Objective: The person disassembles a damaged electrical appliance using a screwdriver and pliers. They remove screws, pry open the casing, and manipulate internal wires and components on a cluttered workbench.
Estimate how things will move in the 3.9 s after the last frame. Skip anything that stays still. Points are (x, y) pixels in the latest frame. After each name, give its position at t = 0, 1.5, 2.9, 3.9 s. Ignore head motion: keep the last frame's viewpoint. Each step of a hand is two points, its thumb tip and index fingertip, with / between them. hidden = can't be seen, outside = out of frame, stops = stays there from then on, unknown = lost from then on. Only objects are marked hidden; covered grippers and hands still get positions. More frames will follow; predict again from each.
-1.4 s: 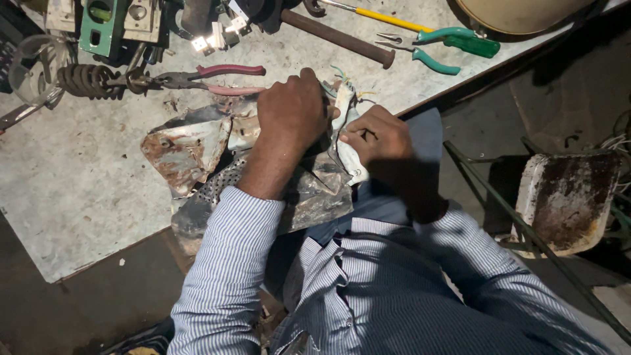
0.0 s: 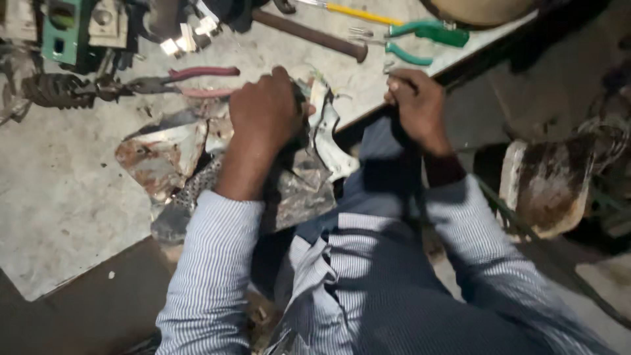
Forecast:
crushed rusty appliance casing: (235, 163) (227, 167) (218, 172) (212, 170)
metal claw hammer: (284, 6) (284, 6) outside (364, 133)
small metal nut: (387, 71) (350, 45) stops
left hand: (310, 111)/(275, 91) (255, 163)/(220, 152) (248, 158)/(223, 172) (238, 160)/(217, 178)
right hand: (390, 83)/(388, 75) (341, 149)/(316, 132) outside (393, 149)/(383, 131)

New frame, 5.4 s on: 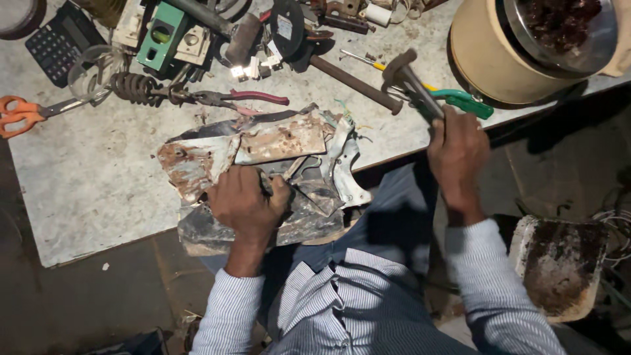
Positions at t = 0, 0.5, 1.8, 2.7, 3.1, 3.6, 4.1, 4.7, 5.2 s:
crushed rusty appliance casing: (264, 177) (262, 177) (267, 173) (270, 192) (272, 192) (261, 191) (238, 191) (233, 186) (241, 183)
metal claw hammer: (420, 92) (422, 67) (420, 88) stops
left hand: (280, 172)/(257, 184) (281, 169)/(262, 180) (213, 238)/(160, 244) (209, 238)/(201, 223) (237, 247)/(212, 230) (184, 245)/(201, 233) (166, 261)/(159, 242) (241, 227)/(176, 220) (267, 196)/(204, 187)
right hand: (436, 122)/(443, 106) (439, 99)/(444, 90) (362, 184)/(357, 176) (346, 214)/(341, 209) (353, 215)/(352, 208) (351, 220)/(350, 212) (322, 248)/(327, 233) (311, 242)/(310, 218) (403, 168)/(405, 158)

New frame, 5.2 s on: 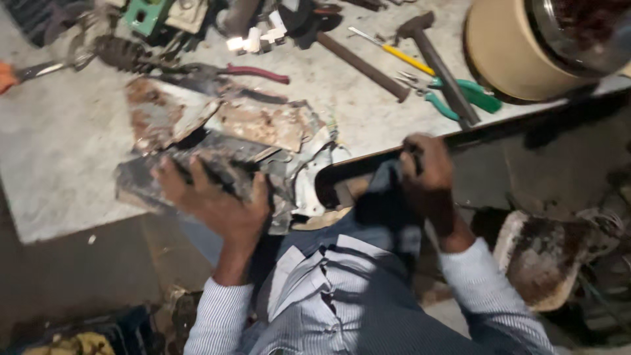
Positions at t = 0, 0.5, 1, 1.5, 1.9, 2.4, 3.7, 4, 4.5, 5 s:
crushed rusty appliance casing: (232, 156) (227, 148) (229, 153) (225, 153) (223, 146) (235, 151) (233, 153) (228, 150) (221, 147) (228, 148)
metal claw hammer: (442, 71) (429, 56) (400, 52) (392, 55) (397, 52) stops
yellow screwdriver with green handle: (426, 69) (426, 69) (426, 69) (426, 69) (436, 70) (446, 79) (365, 134) (353, 119) (415, 122) (414, 167)
left hand: (259, 171)/(190, 156) (258, 164)/(194, 151) (262, 166)/(196, 151) (261, 164)/(192, 148) (256, 159)/(191, 141) (266, 160)/(199, 143) (249, 134)/(224, 138) (263, 149)/(218, 138) (268, 154)/(217, 142) (260, 157)/(214, 144)
right hand: (406, 153)/(409, 143) (449, 90)/(463, 77) (413, 90)/(419, 73) (435, 69)/(436, 59) (453, 90)/(448, 81) (461, 102)/(462, 88) (446, 155)/(427, 135) (432, 144)/(463, 127) (464, 134)/(448, 114) (456, 187)/(450, 181)

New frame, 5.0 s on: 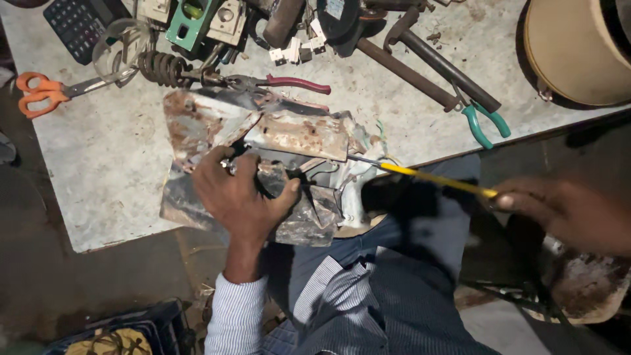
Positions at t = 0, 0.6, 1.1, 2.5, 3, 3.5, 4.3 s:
crushed rusty appliance casing: (266, 166) (264, 162) (267, 170) (257, 168) (258, 168) (253, 168) (248, 171)
yellow screwdriver with green handle: (458, 184) (421, 213) (425, 216) (362, 256) (326, 268) (329, 259) (314, 176)
left hand: (298, 174)/(253, 162) (295, 168)/(247, 154) (294, 169)/(248, 143) (288, 164)/(255, 140) (289, 161)/(258, 141) (287, 159)/(255, 141) (289, 164)/(258, 146)
right hand: (505, 205)/(498, 198) (443, 252)/(435, 214) (487, 307)/(469, 222) outside/(381, 354) outside (333, 353)/(324, 342) (338, 140)/(346, 143)

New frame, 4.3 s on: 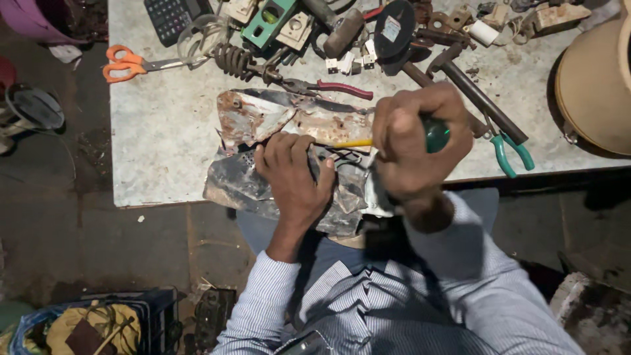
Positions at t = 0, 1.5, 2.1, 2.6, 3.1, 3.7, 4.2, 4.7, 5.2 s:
crushed rusty appliance casing: (296, 160) (277, 173) (231, 164) (230, 152) (231, 147) (230, 146) (236, 136) (246, 134) (252, 136)
yellow screwdriver with green handle: (369, 143) (481, 73) stops
left hand: (331, 160)/(309, 139) (285, 204)/(289, 173) (216, 160)/(196, 124) (221, 123)/(209, 98) (232, 113)/(194, 95) (228, 110)/(195, 95) (233, 110)/(200, 91) stops
right hand: (392, 116)/(395, 125) (330, 194)/(296, 192) (251, 211)/(248, 182) (262, 189)/(246, 171) (269, 151)/(272, 133) (257, 140)/(259, 133) (256, 145)/(256, 134) (275, 150)/(274, 139) (280, 161)/(276, 143)

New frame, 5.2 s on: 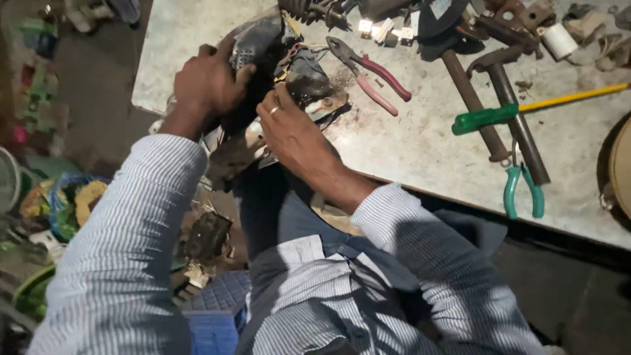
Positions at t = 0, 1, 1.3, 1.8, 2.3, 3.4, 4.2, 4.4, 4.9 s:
crushed rusty appliance casing: (256, 99) (255, 112) (266, 106) (264, 95) (258, 87) (270, 103) (262, 114) (263, 130) (253, 141)
left hand: (247, 71)/(226, 35) (270, 71)/(244, 50) (278, 86)/(256, 56) (236, 77)/(226, 58) (241, 80)/(221, 55) (242, 78)/(220, 61) unknown
right hand: (272, 133)/(275, 113) (253, 161)/(258, 146) (253, 158)/(249, 145) (246, 154)/(233, 142) (245, 144)/(250, 136) (242, 157)/(250, 154) (256, 169)/(255, 146) (263, 180)/(254, 152) (280, 184)/(268, 165)

